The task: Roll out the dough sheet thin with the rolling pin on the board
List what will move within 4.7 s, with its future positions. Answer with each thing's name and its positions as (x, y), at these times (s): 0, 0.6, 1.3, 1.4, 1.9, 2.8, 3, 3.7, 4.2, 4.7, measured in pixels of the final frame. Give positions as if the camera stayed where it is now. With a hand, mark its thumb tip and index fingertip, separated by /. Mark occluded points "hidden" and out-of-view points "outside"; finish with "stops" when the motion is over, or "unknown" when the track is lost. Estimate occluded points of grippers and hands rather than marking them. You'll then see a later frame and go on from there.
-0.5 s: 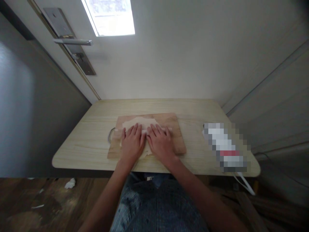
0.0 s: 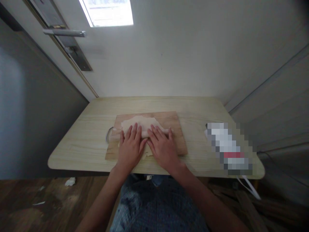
wooden rolling pin: (144, 133) (146, 118) (146, 114) (146, 114) (144, 120) (146, 119) (146, 118) (147, 113) (146, 115) (140, 120)
left hand: (145, 139)/(141, 127) (144, 106)/(141, 110) (142, 98)/(140, 103) (141, 100)/(140, 104) (139, 115)/(139, 118) (141, 113)/(142, 112) (143, 109)/(141, 111) (142, 99)/(141, 101) (140, 105)/(138, 107) (131, 115)/(130, 119)
right hand: (148, 141)/(147, 130) (148, 111)/(148, 111) (150, 104)/(151, 105) (150, 105)/(151, 106) (145, 119)/(148, 117) (147, 122)/(149, 115) (148, 116)/(150, 116) (154, 106)/(155, 110) (151, 110)/(152, 114) (147, 123)/(147, 118)

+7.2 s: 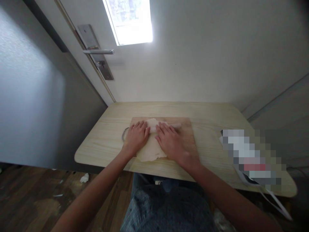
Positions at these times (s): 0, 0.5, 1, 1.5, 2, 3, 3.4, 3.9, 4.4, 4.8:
wooden rolling pin: (155, 129) (152, 121) (153, 126) (155, 129) (153, 122) (154, 137) (154, 140) (155, 133) (154, 133) (154, 146)
left hand: (148, 128)/(147, 125) (147, 113)/(145, 118) (148, 125)/(147, 126) (148, 127)/(145, 125) (147, 117)/(146, 119) (149, 141)/(145, 134) (151, 147)/(145, 138) (152, 131)/(146, 133) (150, 128)/(146, 132) (151, 155)/(146, 144)
right hand: (157, 137)/(156, 127) (152, 119)/(155, 117) (156, 127)/(157, 126) (159, 130)/(157, 126) (157, 117)/(159, 112) (158, 142)/(158, 134) (158, 150)/(159, 139) (154, 133)/(158, 132) (154, 131)/(158, 132) (156, 155)/(158, 144)

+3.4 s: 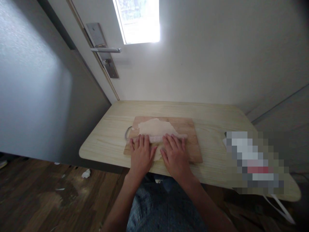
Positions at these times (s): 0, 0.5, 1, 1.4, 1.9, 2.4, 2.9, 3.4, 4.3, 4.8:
wooden rolling pin: (158, 139) (158, 132) (157, 132) (157, 144) (157, 141) (158, 133) (157, 133) (156, 145) (159, 137) (159, 132)
left hand: (155, 146)/(149, 137) (155, 130)/(149, 132) (153, 127)/(149, 131) (154, 154)/(150, 143) (156, 145)/(149, 143) (156, 127)/(147, 135) (154, 127)/(147, 134) (152, 146)/(150, 142) (157, 132)/(152, 139) (158, 126)/(152, 133)
right hand: (162, 149)/(162, 138) (158, 131)/(162, 131) (158, 130)/(162, 131) (159, 154)/(161, 143) (160, 144)/(162, 141) (159, 128)/(163, 135) (159, 129)/(164, 135) (161, 150)/(161, 143) (160, 133)/(162, 139) (159, 128)/(162, 135)

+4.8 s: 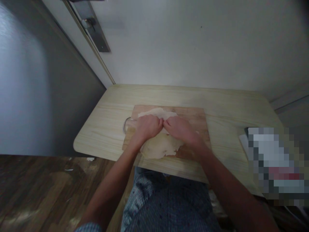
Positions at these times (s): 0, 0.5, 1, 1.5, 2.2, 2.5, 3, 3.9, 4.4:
wooden rolling pin: (163, 125) (161, 138) (162, 140) (163, 126) (161, 126) (161, 133) (160, 133) (162, 123) (163, 129)
left hand: (162, 118)/(155, 125) (160, 135)/(157, 136) (158, 140)/(155, 137) (159, 118)/(154, 125) (160, 118)/(154, 124) (158, 128)/(154, 130) (158, 129)/(156, 127) (160, 108)/(158, 106) (156, 115)/(155, 111)
right hand: (163, 121)/(166, 128) (163, 138)/(165, 137) (166, 146)/(168, 137) (161, 118)/(164, 123) (162, 121)/(166, 126) (164, 131)/(166, 133) (164, 138)/(166, 134) (167, 119)/(168, 119) (169, 136)/(167, 126)

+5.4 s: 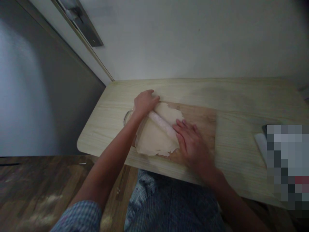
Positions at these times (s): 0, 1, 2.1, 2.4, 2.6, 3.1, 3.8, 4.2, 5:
wooden rolling pin: (163, 124) (162, 134) (167, 121) (166, 123) (165, 127) (163, 137) (168, 122) (169, 119) (163, 133)
left hand: (157, 97)/(153, 92) (138, 120)/(139, 115) (146, 104)/(146, 101) (143, 108)/(145, 109) (141, 113)/(144, 112) (137, 129)/(137, 119) (147, 105)/(148, 104) (148, 103)/(149, 104) (141, 124)/(142, 115)
right hand: (178, 135)/(172, 126) (186, 142)/(180, 128) (191, 113)/(187, 101) (190, 119)/(187, 105) (191, 126)/(187, 112) (189, 144)/(190, 126) (192, 115)/(187, 102) (191, 112)/(187, 99) (189, 140)/(181, 123)

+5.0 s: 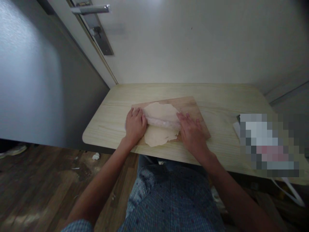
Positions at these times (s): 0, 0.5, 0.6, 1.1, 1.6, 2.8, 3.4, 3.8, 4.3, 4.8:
wooden rolling pin: (162, 124) (166, 117) (167, 116) (166, 115) (161, 123) (166, 114) (180, 92) (178, 94) (174, 97) (159, 123)
pale dough sheet: (160, 124) (160, 124) (160, 124) (160, 124) (160, 124) (159, 125) (164, 118) (164, 117) (163, 117) (161, 118)
left hand: (144, 116)/(144, 110) (149, 104)/(150, 104) (150, 103)/(150, 103) (149, 103)/(150, 103) (145, 119)/(145, 115) (144, 127)/(143, 124) (151, 108)/(148, 109) (149, 112)/(141, 118) (148, 113)/(141, 120) (128, 110)/(131, 112)
right hand: (183, 127)/(176, 115) (184, 113)/(177, 106) (184, 112)/(178, 105) (183, 110)/(178, 103) (179, 125)/(175, 116) (182, 123)/(180, 118) (192, 115)/(189, 114) (190, 115)/(188, 114) (189, 116)/(187, 114) (182, 127)/(178, 120)

